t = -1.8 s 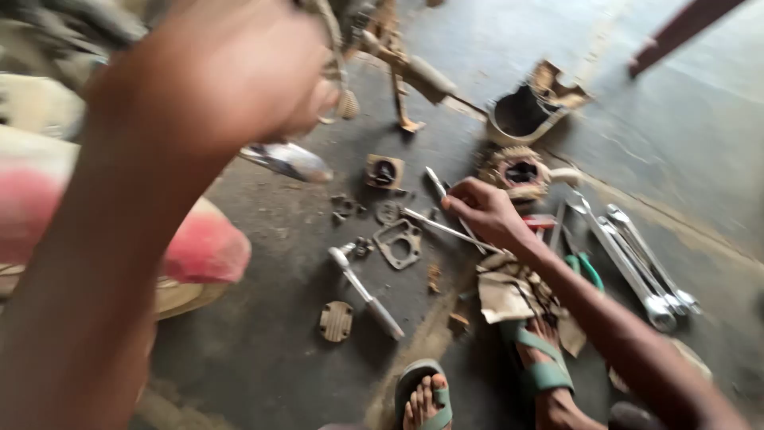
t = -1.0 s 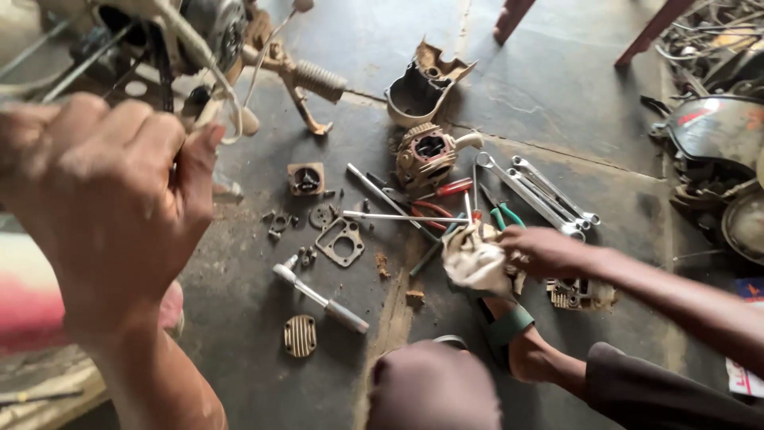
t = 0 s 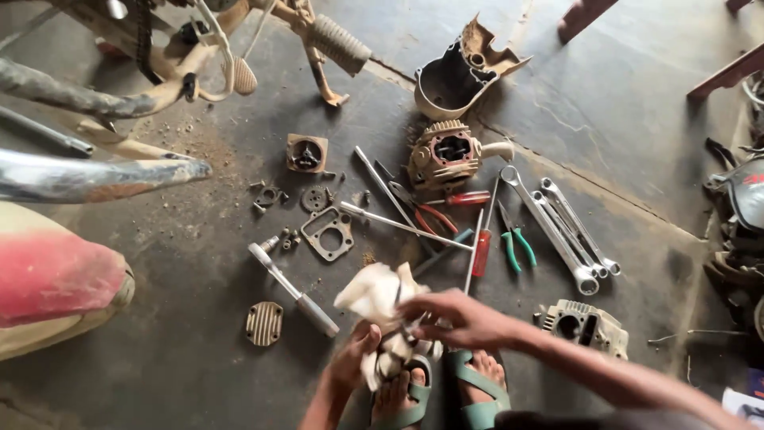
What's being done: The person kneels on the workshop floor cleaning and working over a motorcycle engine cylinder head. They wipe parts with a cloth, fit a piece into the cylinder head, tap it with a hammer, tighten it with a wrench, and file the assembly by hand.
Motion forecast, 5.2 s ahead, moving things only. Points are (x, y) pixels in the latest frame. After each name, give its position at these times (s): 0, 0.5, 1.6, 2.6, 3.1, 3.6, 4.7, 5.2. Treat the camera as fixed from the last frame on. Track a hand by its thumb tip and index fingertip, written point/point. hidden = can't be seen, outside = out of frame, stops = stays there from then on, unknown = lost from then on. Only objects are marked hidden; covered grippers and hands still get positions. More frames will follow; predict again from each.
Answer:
white cloth with dark stripes: (388, 317) (331, 330) (345, 335) (355, 334) (341, 326) (333, 313) (338, 321) (356, 299)
dirty cylinder head with intake pipe: (445, 155) (424, 150) (442, 263) (431, 244) (413, 276) (417, 280) (404, 277) (404, 277)
left hand: (373, 323)/(391, 316) (337, 331)/(335, 325) (365, 337)/(350, 345) (381, 348)/(374, 348) (353, 334)/(350, 348) (332, 326)/(340, 335) (346, 361)/(340, 357) (384, 381)/(397, 379)
right hand: (430, 308)/(417, 290) (466, 158)/(460, 134) (495, 281)/(499, 294) (472, 279)/(469, 298) (450, 315)/(440, 329) (431, 338)/(429, 338) (457, 335)/(454, 344) (405, 366)/(389, 347)

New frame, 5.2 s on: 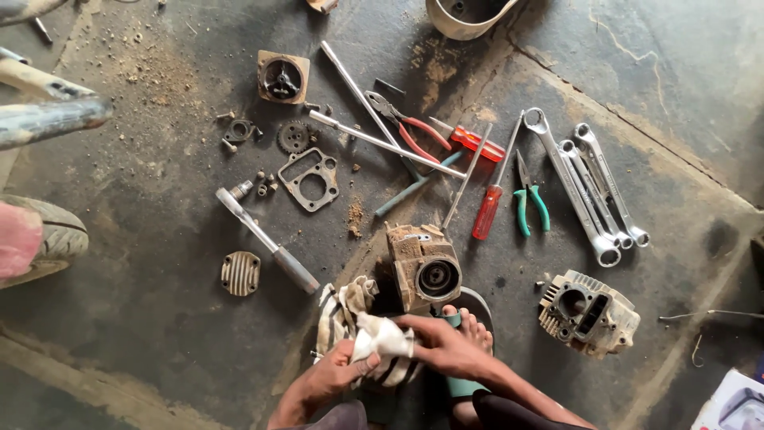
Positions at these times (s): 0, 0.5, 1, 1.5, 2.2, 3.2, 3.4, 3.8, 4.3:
white cloth with dark stripes: (362, 336) (366, 332) (355, 314) (364, 325) stops
dirty cylinder head with intake pipe: (424, 266) (424, 266) (427, 257) (425, 257) (432, 243) (434, 261) (432, 265) stops
medium ring spanner: (594, 195) (594, 195) (594, 195) (594, 195) (611, 178) (614, 191) (525, 260) (516, 269) (513, 273)
left hand: (377, 360)/(390, 355) (362, 351)/(346, 329) (423, 327)/(407, 319) (431, 325)/(419, 329) (432, 326)/(420, 321) (403, 318)/(395, 305) (405, 316)/(397, 301) (404, 316)/(392, 306) (404, 318)/(392, 305)
right hand: (403, 353)/(387, 325) (438, 335)/(444, 317) (601, 191)/(615, 179) (604, 175)/(618, 165) (590, 190)/(598, 181) (592, 235)/(575, 229) (522, 291)/(509, 267) (511, 300)/(501, 268) (514, 309)/(504, 273)

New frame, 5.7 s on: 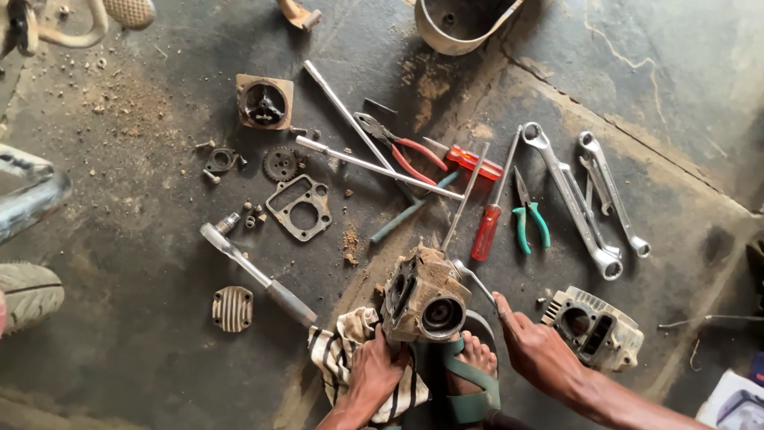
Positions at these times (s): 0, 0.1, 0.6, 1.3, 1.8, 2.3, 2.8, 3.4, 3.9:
dirty cylinder head with intake pipe: (425, 297) (426, 299) (425, 301) (423, 293) (424, 294) (419, 282) (408, 282) (380, 289) (368, 294)
medium ring spanner: (487, 293) (485, 289) (489, 311) (496, 347) (501, 347) (507, 376) (400, 309) stops
left hand: (400, 351)/(387, 334) (400, 353)/(387, 333) (398, 352)/(387, 327) (410, 356)/(390, 319) (407, 355)/(394, 321) (406, 349)/(389, 321) (405, 352)/(394, 338) (397, 345)/(389, 366) (400, 340)/(395, 368)
right hand: (520, 342)/(499, 289) (516, 344)/(500, 293) (510, 341)/(499, 297) (493, 308)/(481, 279) (497, 312)/(484, 275) (487, 304)/(473, 266) (523, 252)/(510, 233) (569, 250)/(582, 240) (556, 249)/(562, 250)

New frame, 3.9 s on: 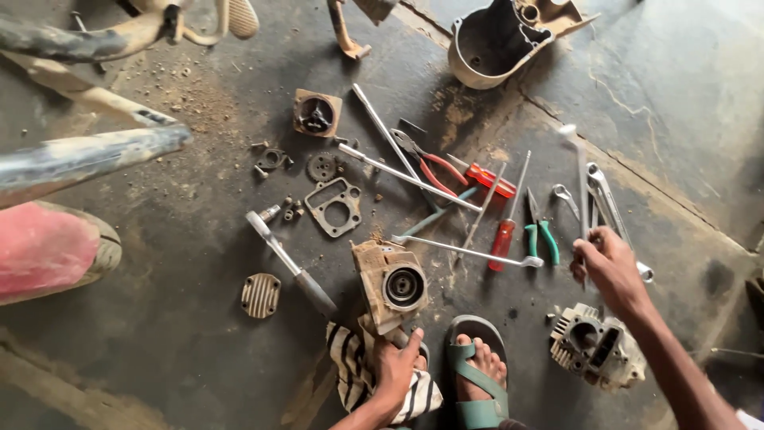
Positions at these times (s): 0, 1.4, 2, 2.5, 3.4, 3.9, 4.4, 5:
dirty cylinder head with intake pipe: (390, 284) (403, 294) (406, 296) (406, 295) (407, 296) (403, 298) (395, 301) (392, 304)
large ring spanner: (583, 205) (475, 283) (512, 279) (492, 264) (479, 250) (471, 255) (452, 252) (469, 246)
left hand: (420, 330)/(414, 357) (437, 301)/(386, 238) (440, 292)/(386, 247) (439, 292)/(387, 248) (435, 287)/(379, 256) (425, 281)/(372, 261) (418, 285)/(366, 262) (410, 285)/(361, 266)
right hand: (576, 246)/(582, 248) (479, 307)/(476, 326) (504, 300)/(494, 316) (498, 297)/(493, 317) (494, 280)/(491, 304) (481, 275)/(483, 300) (464, 270)/(468, 297) (481, 277)/(485, 303)

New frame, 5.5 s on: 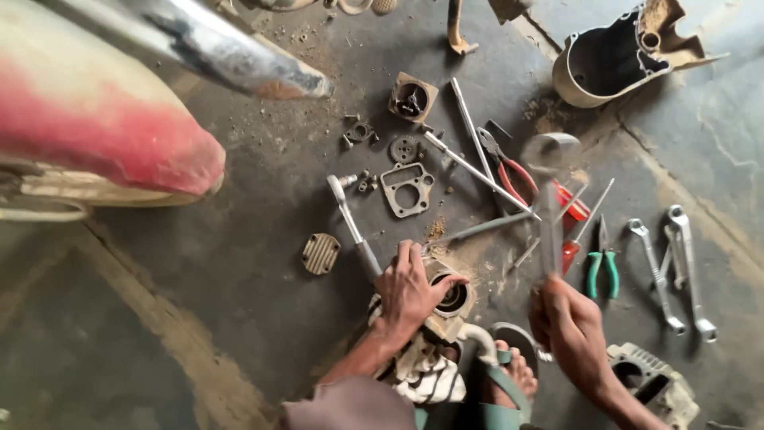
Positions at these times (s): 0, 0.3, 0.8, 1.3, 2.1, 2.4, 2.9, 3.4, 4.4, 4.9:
medium ring spanner: (483, 229) (483, 229) (483, 229) (483, 229) (480, 237) (480, 240) (481, 244) (476, 242) (482, 253) (483, 250)
large ring spanner: (550, 245) (521, 268) (519, 258) (588, 264) stops
left hand: (466, 280)/(416, 250) (466, 277)/(416, 248) (469, 284)/(418, 251) (470, 286)/(420, 247) (469, 290)/(415, 238) (469, 295)/(414, 237) (469, 297)/(415, 237) (463, 297)/(419, 235) (470, 291)/(425, 238) (470, 290)/(426, 241)
right hand: (546, 285)/(542, 315) (524, 278)/(521, 303) (523, 270)/(522, 296) (585, 276)/(582, 292) (485, 243)/(484, 231) (484, 241)/(488, 232) (480, 249)/(497, 247) (478, 232)/(478, 236) (500, 255)/(504, 256) (495, 253)/(504, 256)

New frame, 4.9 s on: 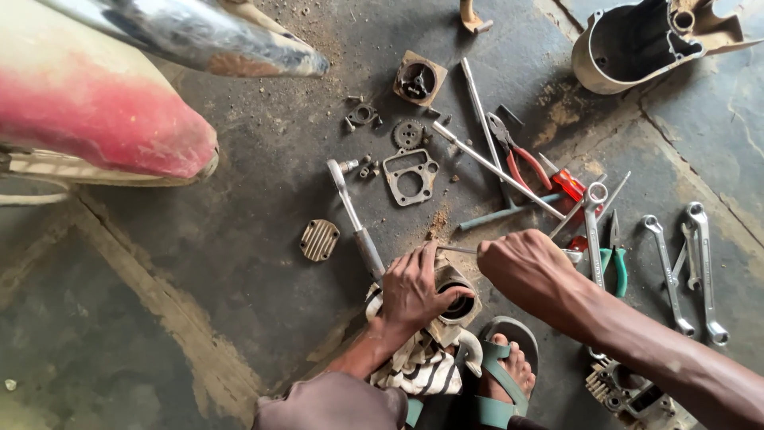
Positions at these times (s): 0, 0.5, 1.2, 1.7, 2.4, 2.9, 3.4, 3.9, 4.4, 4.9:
dirty cylinder head with intake pipe: (446, 303) (440, 300) (443, 294) (446, 291) (456, 280) (456, 271) (466, 277) (466, 281) (459, 284) (454, 289)
medium ring spanner: (489, 252) (488, 251) (487, 237) (496, 245) (531, 319) (544, 292) (542, 289) (532, 292) (530, 302) (527, 299)
left hand: (474, 294)/(431, 241) (469, 292)/(431, 239) (471, 290)/(422, 228) (473, 285)/(422, 224) (469, 267)/(435, 235) (451, 247)/(419, 234) (467, 259)/(430, 244) (468, 265)/(450, 245) (458, 269)/(444, 248) (453, 271)/(438, 258)
right hand: (502, 256)/(511, 261) (503, 259)/(511, 252) (498, 248)/(497, 238) (510, 255)/(511, 245) (547, 367)/(538, 354) (541, 329)/(544, 323) (567, 334)/(546, 295) (555, 342)/(544, 305) (543, 347)/(537, 317) (552, 348)/(534, 297)

